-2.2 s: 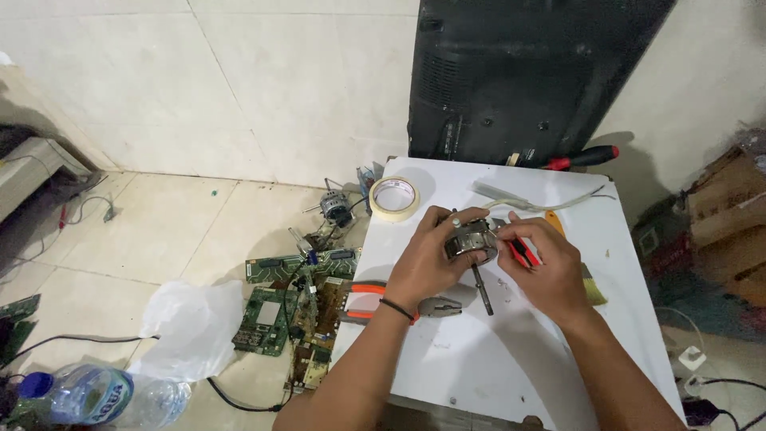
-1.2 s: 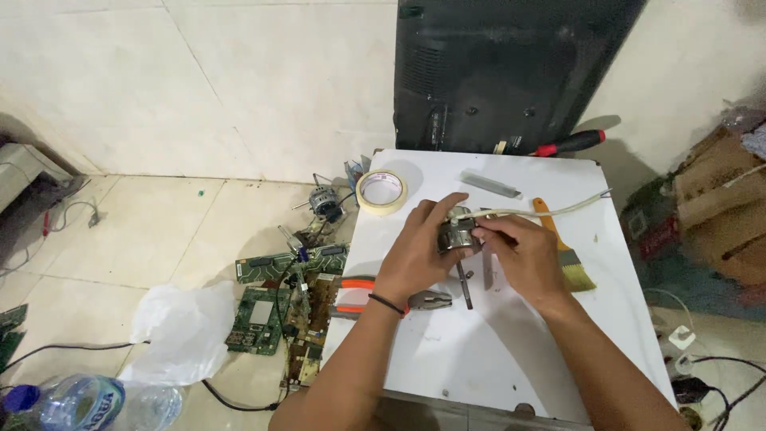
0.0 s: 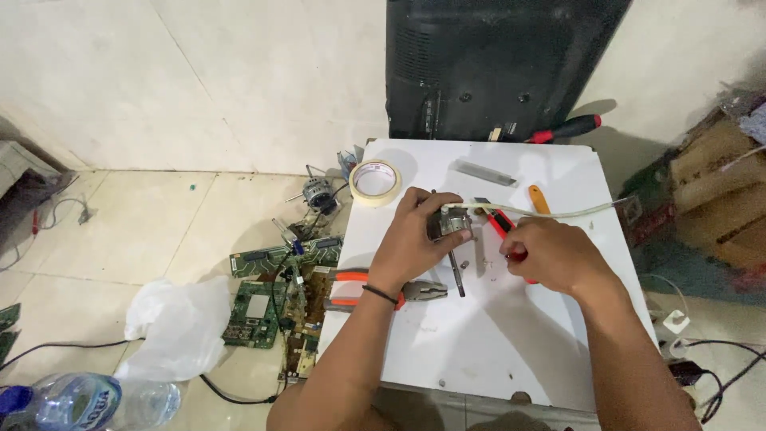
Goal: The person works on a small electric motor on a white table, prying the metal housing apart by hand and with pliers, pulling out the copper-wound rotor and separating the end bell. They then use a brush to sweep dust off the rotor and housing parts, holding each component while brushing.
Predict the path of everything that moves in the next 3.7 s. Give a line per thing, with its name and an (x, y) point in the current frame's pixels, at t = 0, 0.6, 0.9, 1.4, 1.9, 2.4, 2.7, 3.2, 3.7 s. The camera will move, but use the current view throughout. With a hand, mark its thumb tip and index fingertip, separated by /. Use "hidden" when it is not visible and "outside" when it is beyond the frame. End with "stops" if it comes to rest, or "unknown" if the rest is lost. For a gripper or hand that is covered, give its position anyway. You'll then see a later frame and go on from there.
white sleeved motor cable: (539, 215) (506, 229) (499, 236) (493, 240) (496, 242) (587, 262) (594, 265) (592, 271) (537, 258)
left hand: (468, 237)/(458, 201) (461, 240)/(460, 210) (461, 244)/(451, 212) (462, 248)/(454, 216) (463, 248)/(463, 212) (467, 244)/(467, 209) (467, 244)/(466, 211) stops
right hand: (513, 268)/(511, 255) (501, 207)/(500, 197) (485, 215)/(478, 205) (480, 223)/(470, 215) (479, 222)/(471, 216) (478, 222)/(474, 217) (481, 225)/(475, 216) (489, 217)/(481, 210) (560, 157)/(560, 150)

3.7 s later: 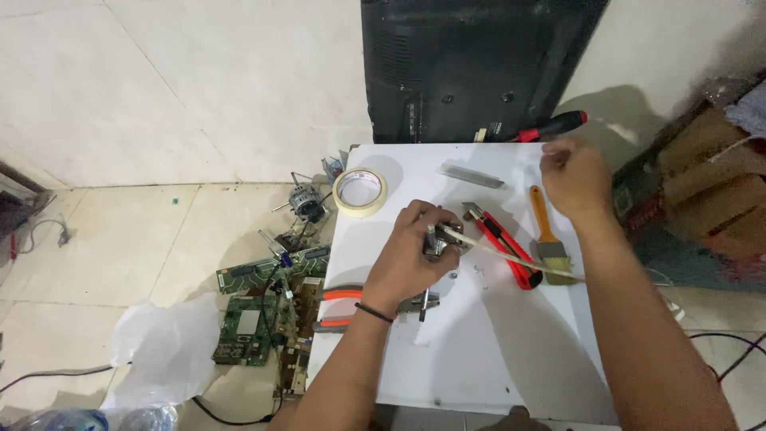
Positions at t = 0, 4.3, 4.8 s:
white sleeved motor cable: (531, 266) (548, 271) (546, 269)

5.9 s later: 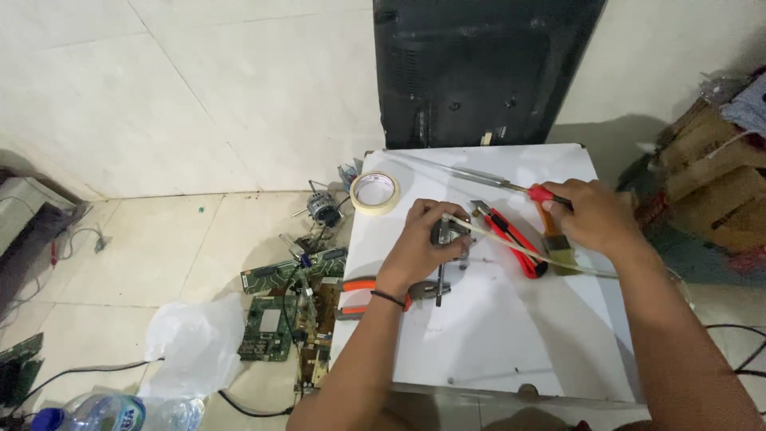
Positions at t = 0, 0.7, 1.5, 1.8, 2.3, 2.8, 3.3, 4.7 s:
round silver motor end bell: (449, 243) (448, 241) (448, 241) (449, 242) (443, 239) (441, 244) (439, 235) (425, 223)
silver motor end bell with mounting rod: (452, 224) (451, 220) (449, 218) (449, 218) (442, 217) (450, 222) (461, 232) (471, 236)
white sleeved motor cable: (545, 260) (540, 252) (559, 234) (561, 238) (565, 243) (556, 241) (534, 222) (523, 208)
left hand: (468, 248)/(464, 219) (464, 249)/(462, 211) (463, 261)/(451, 204) (461, 259)/(448, 204) (461, 250)/(441, 202) (433, 209)/(436, 207) (434, 209)/(435, 208) (436, 207)/(431, 202)
right hand: (549, 201)/(547, 190) (492, 208)/(485, 199) (472, 242)/(472, 217) (473, 241)/(475, 218) (488, 257)/(488, 229) (441, 264)/(471, 243) (437, 264)/(470, 222) (446, 272)/(464, 202)

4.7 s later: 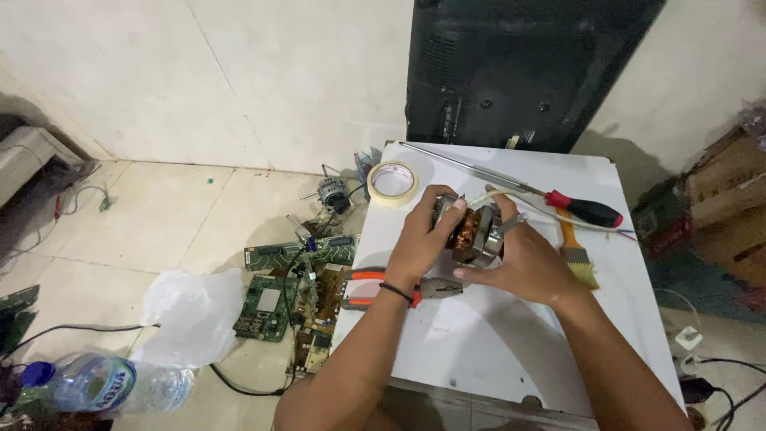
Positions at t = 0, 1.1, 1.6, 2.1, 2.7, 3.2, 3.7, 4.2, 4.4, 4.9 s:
copper-wound motor stator: (475, 235) (529, 209) (476, 219) (452, 196) (465, 219) (460, 219) (474, 225) (404, 198) (395, 197) (410, 204)
motor rotor with steel shaft: hidden (522, 197) (472, 201) (440, 183) (450, 211) (442, 209) (454, 217) (398, 198) (392, 197) (407, 205)
silver motor end bell with mounting rod: (492, 237) (536, 237) (481, 237) (487, 204) (503, 219) (510, 221) (509, 227) (499, 229) (530, 204) (541, 194)
white sleeved motor cable: (554, 214) (592, 225) stops
left hand: (461, 203)/(454, 198) (462, 208)/(434, 181) (501, 250)/(480, 189) (471, 211)/(448, 171) (442, 191)/(464, 190) (429, 190)/(453, 194) (437, 197)/(461, 200) (359, 186)/(390, 180) (347, 188)/(377, 181) (363, 185)/(395, 182)
right hand: (462, 272)/(488, 201) (531, 214)/(529, 181) (509, 222)/(495, 188) (472, 242)/(474, 200) (463, 253)/(477, 200) (455, 263)/(479, 206) (455, 264)/(471, 193) (474, 263)/(488, 200) (493, 234)/(523, 190) (500, 224)/(554, 176)

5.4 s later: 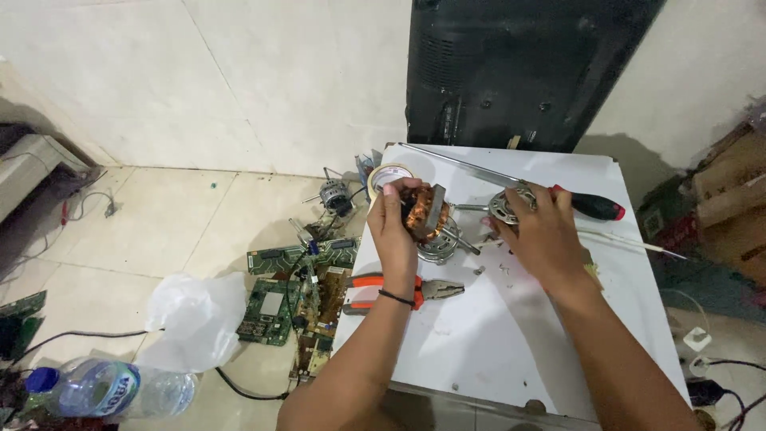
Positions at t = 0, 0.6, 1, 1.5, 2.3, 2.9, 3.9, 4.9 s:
copper-wound motor stator: (427, 213) (468, 232) (471, 231) (480, 233) (515, 207) (525, 196) (499, 208) (487, 225)
motor rotor with steel shaft: (425, 213) (463, 224) (466, 223) (474, 227) (523, 196) (533, 188) (511, 195) (511, 196)
left hand: (384, 186)/(416, 187) (453, 199)/(471, 205) (461, 200)/(477, 203) (471, 212)/(489, 187) (502, 245)/(491, 214) (501, 236)/(489, 221) (477, 225)/(480, 222) (477, 231)/(485, 214)
right hand: (491, 226)/(510, 191) (562, 183)/(568, 187) (530, 195)/(534, 193) (460, 272)/(472, 206) (506, 229)/(517, 195) (530, 203)/(520, 182) (499, 229)/(489, 194) (488, 247)/(491, 206)

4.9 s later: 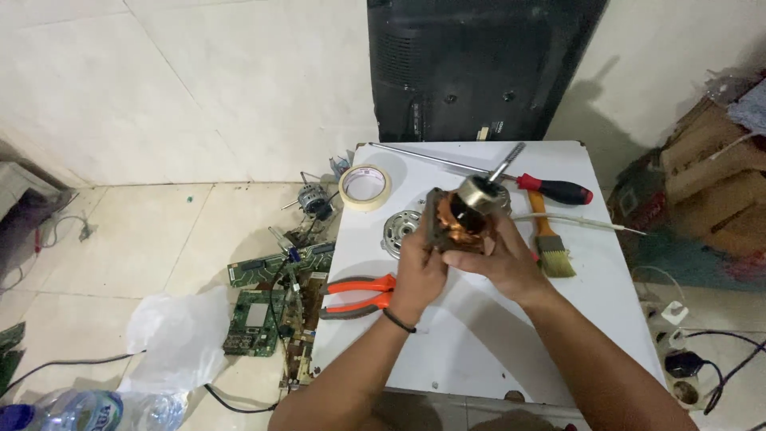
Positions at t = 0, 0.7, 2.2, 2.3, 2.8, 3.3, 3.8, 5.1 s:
copper-wound motor stator: (458, 224) (462, 214) (407, 204) (397, 200) (384, 197) (386, 199) (398, 202) (435, 220)
motor rotor with steel shaft: (479, 194) (487, 190) (541, 169) (499, 185) (449, 215) (458, 218) stops
left hand: (449, 231)/(455, 214) (456, 232)/(459, 234) (431, 218)/(386, 171) (415, 212)/(370, 171) (399, 201)/(361, 171) (408, 204)/(367, 170) (425, 211)/(373, 171) (461, 235)/(408, 185)
right hand: (461, 246)/(462, 204) (473, 215)/(465, 185) (532, 173)/(539, 173) (490, 197)/(505, 170) (449, 235)/(453, 204) (518, 226)/(520, 212) (561, 238)/(575, 234) unknown

